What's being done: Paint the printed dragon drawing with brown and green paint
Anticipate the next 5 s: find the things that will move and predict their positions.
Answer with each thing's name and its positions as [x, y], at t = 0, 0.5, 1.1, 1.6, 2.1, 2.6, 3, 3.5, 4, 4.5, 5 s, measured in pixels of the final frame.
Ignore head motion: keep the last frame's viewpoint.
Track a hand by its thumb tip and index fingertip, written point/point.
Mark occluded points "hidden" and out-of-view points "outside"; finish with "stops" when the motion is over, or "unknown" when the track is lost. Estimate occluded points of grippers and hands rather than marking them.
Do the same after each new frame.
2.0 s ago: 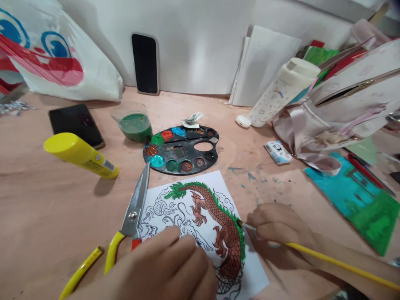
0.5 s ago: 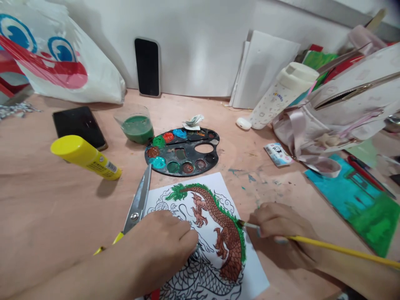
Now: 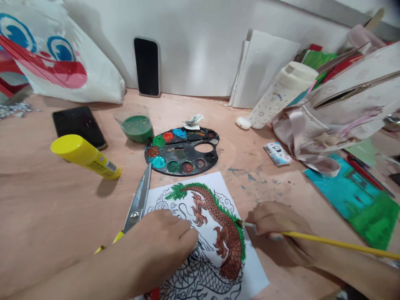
yellow-handled paintbrush: [306, 237] [307, 233] [306, 234] [305, 236] [304, 236] [303, 238] [299, 242] [299, 243] [299, 242] [297, 245] [291, 246]
right hand: [276, 236]/[257, 239] [271, 232]/[255, 236] [271, 232]/[251, 233] [269, 232]/[249, 231] [269, 232]/[247, 230] [272, 235]/[246, 230] [264, 233]/[240, 228] [279, 242]/[251, 230] [276, 239]/[263, 241] [269, 240]/[256, 242] [265, 239]/[252, 241]

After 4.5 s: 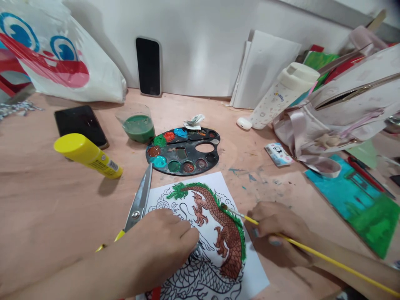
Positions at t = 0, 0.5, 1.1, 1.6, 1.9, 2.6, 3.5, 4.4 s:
yellow-handled paintbrush: [299, 245] [293, 246] [294, 248] [297, 251] [298, 252] [300, 250] [303, 239] [307, 241]
right hand: [271, 240]/[257, 242] [266, 239]/[253, 241] [268, 242]/[251, 242] [270, 243]/[253, 245] [267, 243]/[252, 247] [273, 238]/[257, 241] [274, 238]/[255, 238] [279, 244]/[262, 250]

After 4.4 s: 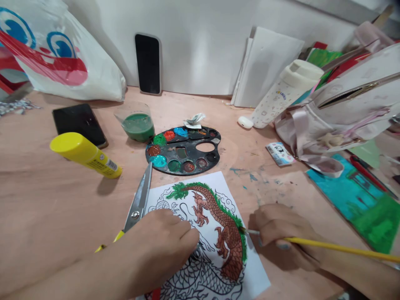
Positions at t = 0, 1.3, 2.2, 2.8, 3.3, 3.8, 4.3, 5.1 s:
yellow-handled paintbrush: [310, 242] [314, 266] [313, 293] [311, 289] [283, 282] [263, 277] [253, 286] [260, 267]
right hand: [281, 246]/[263, 251] [293, 282]/[271, 280] outside/[264, 299] outside/[268, 298] unknown

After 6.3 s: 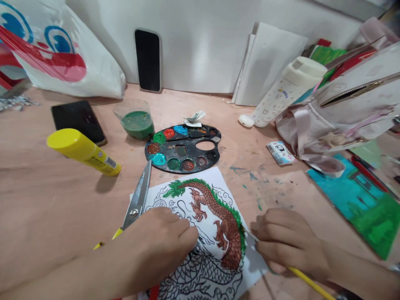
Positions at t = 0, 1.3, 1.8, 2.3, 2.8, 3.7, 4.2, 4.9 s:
yellow-handled paintbrush: [297, 272] [293, 276] [300, 280] [303, 253] [303, 258] [301, 269] [301, 248] [287, 249]
right hand: [276, 268]/[253, 252] [278, 275]/[255, 261] [285, 280]/[258, 264] [274, 246]/[254, 239] [276, 253]/[256, 245] [282, 269]/[259, 259] [273, 243]/[255, 241] [255, 224]/[237, 225]

